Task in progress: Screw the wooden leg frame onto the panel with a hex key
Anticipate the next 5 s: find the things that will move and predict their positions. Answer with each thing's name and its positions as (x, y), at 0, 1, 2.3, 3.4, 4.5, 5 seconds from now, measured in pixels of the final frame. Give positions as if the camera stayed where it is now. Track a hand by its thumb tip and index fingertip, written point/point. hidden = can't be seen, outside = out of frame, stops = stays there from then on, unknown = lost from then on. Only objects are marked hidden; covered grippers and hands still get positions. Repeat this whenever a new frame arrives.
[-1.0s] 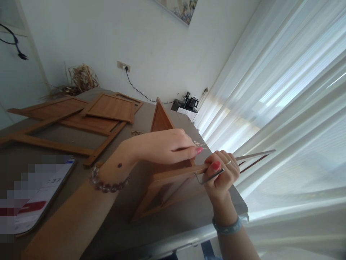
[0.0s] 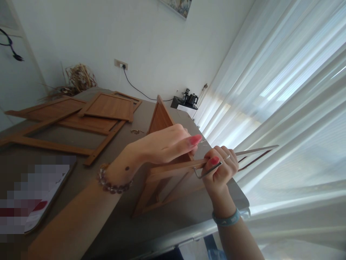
metal hex key: (208, 172) (211, 175) (184, 176) (207, 166) (203, 180) (197, 179)
left hand: (203, 140)/(182, 163) (186, 169)/(181, 168) (189, 171)/(178, 164) (193, 163)/(179, 160) (194, 163)/(178, 160) (188, 162)/(194, 157)
right hand: (211, 157)/(208, 168) (215, 154)/(204, 155) (190, 172)/(163, 192) (198, 175)/(208, 198) (209, 199)/(205, 192) (196, 176)/(198, 195)

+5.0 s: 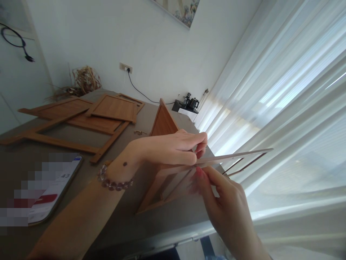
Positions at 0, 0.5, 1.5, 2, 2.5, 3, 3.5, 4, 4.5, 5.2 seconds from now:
metal hex key: (199, 174) (193, 172) (208, 164) (206, 176) (197, 168) (198, 169) (198, 173) (198, 173) (196, 168) (191, 165)
right hand: (198, 174)/(199, 190) (203, 173)/(198, 170) (202, 172)/(204, 197) (198, 183)/(166, 208) (202, 172)/(202, 185) (200, 171)/(188, 180) (210, 177)/(204, 170) (212, 172)/(200, 173) (220, 172)/(197, 180) (201, 165)/(207, 173)

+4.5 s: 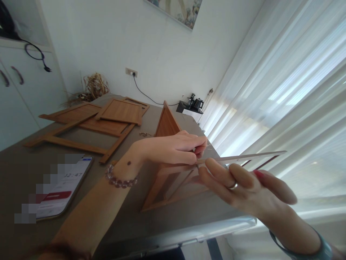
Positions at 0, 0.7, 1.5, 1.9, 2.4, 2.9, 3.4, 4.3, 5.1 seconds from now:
metal hex key: (198, 169) (192, 166) (199, 172) (204, 178) (255, 163) (236, 159) (238, 162) (234, 158) (233, 158)
left hand: (196, 162)/(194, 158) (198, 161)/(193, 158) (197, 165)/(192, 157) (198, 165)/(192, 158) (206, 155)/(197, 161) (200, 141)/(182, 148) (197, 138)/(182, 147) (199, 141)/(184, 149) (199, 142)/(184, 149)
right hand: (222, 173)/(199, 180) (202, 166)/(208, 174) (204, 171)/(195, 190) (208, 176)/(200, 202) (247, 155)/(226, 152) (224, 150)/(212, 154) (223, 152)/(212, 157) (220, 149)/(210, 157) (219, 149)/(209, 156)

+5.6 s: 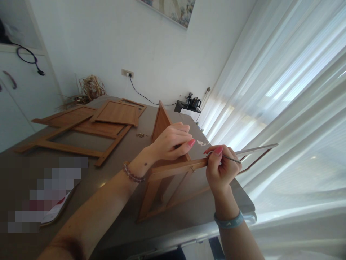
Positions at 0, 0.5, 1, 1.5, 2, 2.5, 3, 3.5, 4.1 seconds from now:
metal hex key: (229, 158) (229, 164) (221, 161) (221, 160) (220, 158) (220, 158) (219, 156) (215, 160) (211, 170)
wooden leg frame: (207, 176) (206, 175) (203, 171) stops
right hand: (215, 149)/(205, 155) (215, 152)/(206, 158) (211, 148)/(202, 156) (209, 148)/(202, 155) (208, 147)/(201, 155) (207, 147)/(201, 155) (208, 146)/(201, 152) (205, 146)/(196, 145) (204, 156)/(196, 154)

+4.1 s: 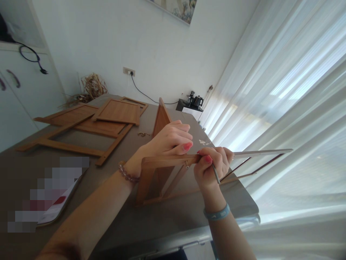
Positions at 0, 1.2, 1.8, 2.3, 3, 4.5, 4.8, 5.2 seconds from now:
metal hex key: (215, 173) (204, 168) (200, 167) (199, 167) (199, 166) (197, 160) stops
wooden leg frame: (205, 173) (204, 173) (207, 171) (210, 173) (210, 173) (207, 172) (209, 174) (212, 175)
left hand: (194, 145)/(176, 151) (195, 145)/(177, 151) (195, 145)/(174, 150) (195, 143)/(174, 152) (188, 159)/(170, 156) (182, 157)/(171, 156) (184, 145)/(171, 155) (187, 145)/(174, 152)
right hand: (208, 157)/(199, 155) (193, 158)/(198, 154) (190, 156)/(196, 153) (191, 156)/(196, 153) (190, 154)/(195, 153) (181, 154)/(193, 155) (180, 154)/(193, 157) (180, 153)/(190, 154)

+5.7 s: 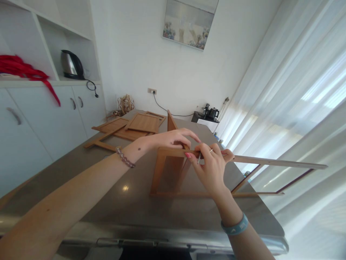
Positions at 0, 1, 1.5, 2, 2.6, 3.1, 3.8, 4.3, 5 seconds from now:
metal hex key: (199, 158) (198, 158) (199, 161) (199, 161) (200, 165) (209, 164) (220, 180) (209, 173) (196, 164)
wooden leg frame: (222, 175) (229, 178) (228, 177) (223, 174) (215, 168) (215, 168) (213, 167) (214, 169) (210, 167)
wooden panel: (172, 127) (176, 129) (180, 131) (180, 131) (180, 128) (180, 130) (179, 130) (179, 129) (176, 129)
left hand: (189, 151)/(184, 154) (183, 147)/(188, 149) (181, 136)/(195, 145) (191, 173)/(196, 144) (190, 161)/(194, 142) (190, 161)/(194, 142) (189, 159)/(193, 143) (189, 158)/(193, 141) (186, 157)/(193, 141)
right hand: (188, 152)/(196, 155) (187, 154)/(196, 156) (188, 154)/(196, 157) (188, 154)/(197, 157) (194, 154)/(197, 157) (205, 153)/(196, 150) (206, 168)/(214, 159) (201, 172)/(199, 171) (195, 167)/(191, 173)

